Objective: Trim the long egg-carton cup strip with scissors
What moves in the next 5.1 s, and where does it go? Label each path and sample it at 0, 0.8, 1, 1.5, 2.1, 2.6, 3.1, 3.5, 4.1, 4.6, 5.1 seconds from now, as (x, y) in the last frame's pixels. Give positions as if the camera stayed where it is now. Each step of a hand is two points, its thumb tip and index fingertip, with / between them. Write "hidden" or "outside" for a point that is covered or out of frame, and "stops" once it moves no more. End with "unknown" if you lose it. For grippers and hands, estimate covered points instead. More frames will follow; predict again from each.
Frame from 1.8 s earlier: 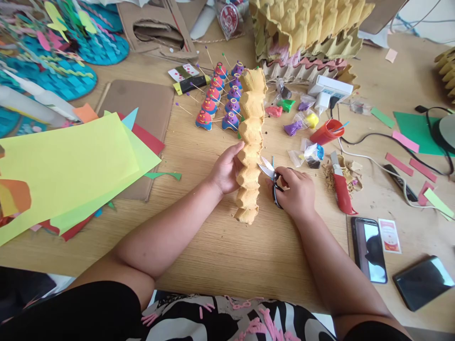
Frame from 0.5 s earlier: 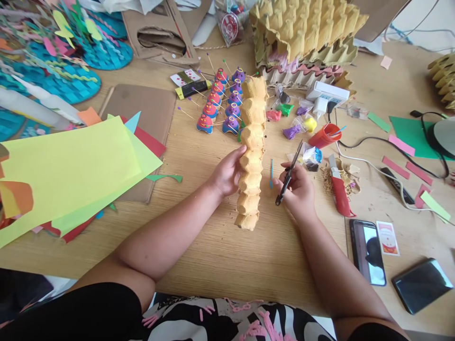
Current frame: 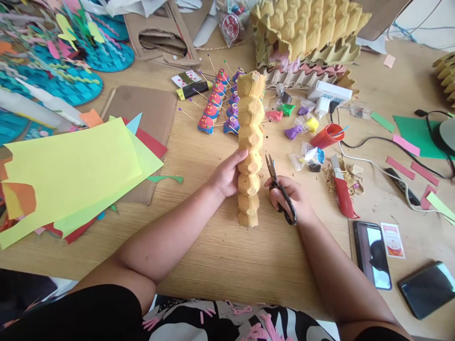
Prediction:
black-handled scissors: (277, 186) (274, 191) (272, 191) (269, 191) (274, 189) (266, 192) (265, 192) (264, 191) (269, 192) (265, 192) (264, 192)
left hand: (249, 147)/(255, 154) (251, 150)/(255, 153) (253, 152)/(255, 153) (250, 151)/(252, 154) (251, 150)/(251, 153) (253, 154)/(250, 156) (251, 155)/(251, 156) (250, 156)/(252, 155) (250, 154)/(252, 157) (248, 154)/(250, 155) (242, 151)/(244, 155)
right hand: (270, 187)/(268, 188) (262, 196)/(262, 191) (258, 197)/(264, 186) (259, 195)/(264, 186) (265, 193)/(266, 188) (257, 194)/(260, 187) stops

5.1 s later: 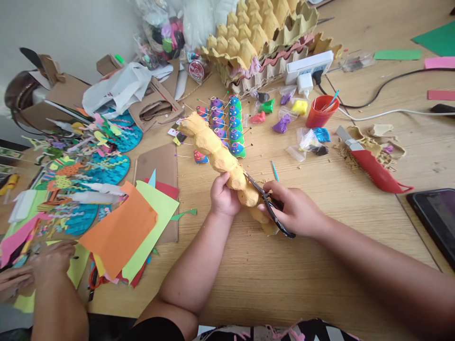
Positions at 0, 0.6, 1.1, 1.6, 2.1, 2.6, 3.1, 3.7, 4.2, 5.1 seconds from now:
right hand: (257, 207)/(261, 197) (258, 203)/(262, 195) (257, 204)/(261, 196) (257, 202)/(262, 194) (258, 204)/(265, 193) (262, 201)/(266, 191) (267, 200)/(266, 188) (268, 197)/(267, 187) (268, 196)/(266, 187) (259, 214)/(267, 203)

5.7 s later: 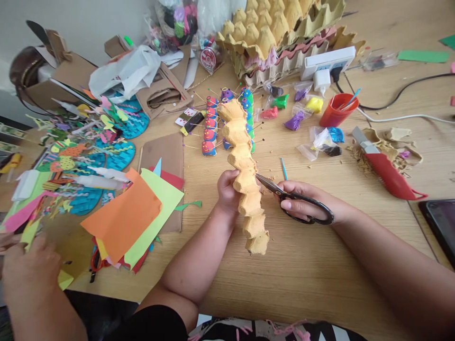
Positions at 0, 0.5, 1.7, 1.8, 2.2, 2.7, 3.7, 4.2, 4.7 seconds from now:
black-handled scissors: (286, 196) (289, 190) (279, 189) (279, 189) (279, 188) (280, 190) (287, 186) (283, 192) (279, 193)
right hand: (279, 204)/(283, 204) (282, 197)/(283, 198) (277, 191)/(278, 182) (276, 192)/(277, 183) (278, 191)/(278, 181) (275, 194)/(276, 186) (279, 188)/(283, 192) (269, 204)/(278, 193) (273, 198)/(277, 189)

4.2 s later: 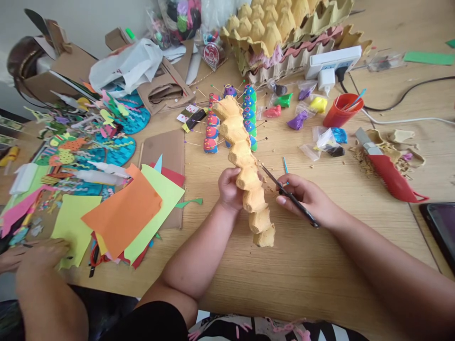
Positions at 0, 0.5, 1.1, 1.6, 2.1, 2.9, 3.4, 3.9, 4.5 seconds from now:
long yellow egg-carton strip: (245, 169) (245, 169) (248, 168) (251, 167) (251, 167) (250, 168) (250, 170) (249, 171) (240, 180)
black-handled scissors: (285, 191) (280, 192) (286, 192) (288, 193) (288, 193) (286, 193) (284, 194) (286, 194) (285, 207)
left hand: (237, 168)/(243, 171) (236, 168)/(243, 165) (240, 168)/(250, 165) (245, 167)/(253, 164) (245, 167)/(254, 166) (244, 163)/(251, 166) (243, 162)/(250, 166) (243, 156)/(246, 167) (243, 159)/(240, 172)
right hand: (271, 203)/(280, 192) (274, 198)/(279, 188) (271, 200)/(278, 196) (273, 199)/(280, 194) (272, 200)/(280, 195) (271, 198)/(279, 196) (270, 199)/(278, 195) (273, 203)/(281, 196) (275, 220)/(277, 207)

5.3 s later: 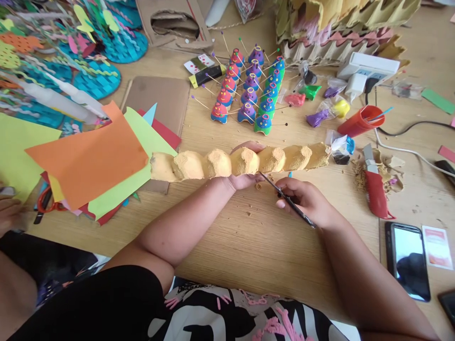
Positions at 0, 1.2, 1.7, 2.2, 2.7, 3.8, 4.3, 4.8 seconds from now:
left hand: (265, 145)/(265, 152) (268, 146)/(261, 155) (267, 145)/(260, 154) (267, 144)/(263, 153) (265, 142)/(257, 150) (263, 137)/(262, 145) (252, 136)/(254, 146) (256, 138)/(255, 143)
right hand: (273, 205)/(277, 198) (269, 206)/(274, 196) (267, 204)/(274, 197) (264, 204)/(272, 197) (270, 205)/(276, 195) (270, 200)/(278, 192) stops

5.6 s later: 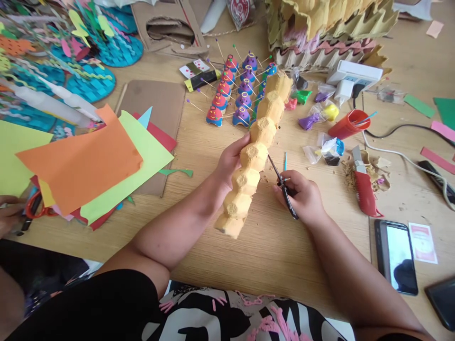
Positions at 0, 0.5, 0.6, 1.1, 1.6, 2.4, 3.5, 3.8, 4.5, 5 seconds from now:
long yellow egg-carton strip: (257, 152) (261, 146) (261, 146) (262, 149) (262, 150) (261, 153) (254, 167) (254, 168) (252, 165) (263, 164)
black-handled scissors: (282, 184) (288, 179) (287, 180) (282, 179) (283, 177) (286, 173) (283, 176) (284, 176) (289, 176) (291, 175)
left hand: (249, 130)/(256, 140) (253, 132)/(261, 138) (254, 133)/(262, 137) (256, 135)/(266, 139) (255, 134)/(264, 141) (253, 128)/(264, 143) (264, 138)/(270, 153) (270, 140)/(270, 156) (261, 136)/(267, 148) (264, 141)/(271, 153)
right hand: (269, 189)/(277, 183) (274, 184)/(284, 178) (273, 185)/(283, 177) (274, 183)/(279, 174) (278, 180)/(283, 175) (280, 176)/(286, 168) (277, 180)/(282, 171) (280, 178)/(283, 171) (279, 178)/(286, 172) (279, 178)/(286, 168)

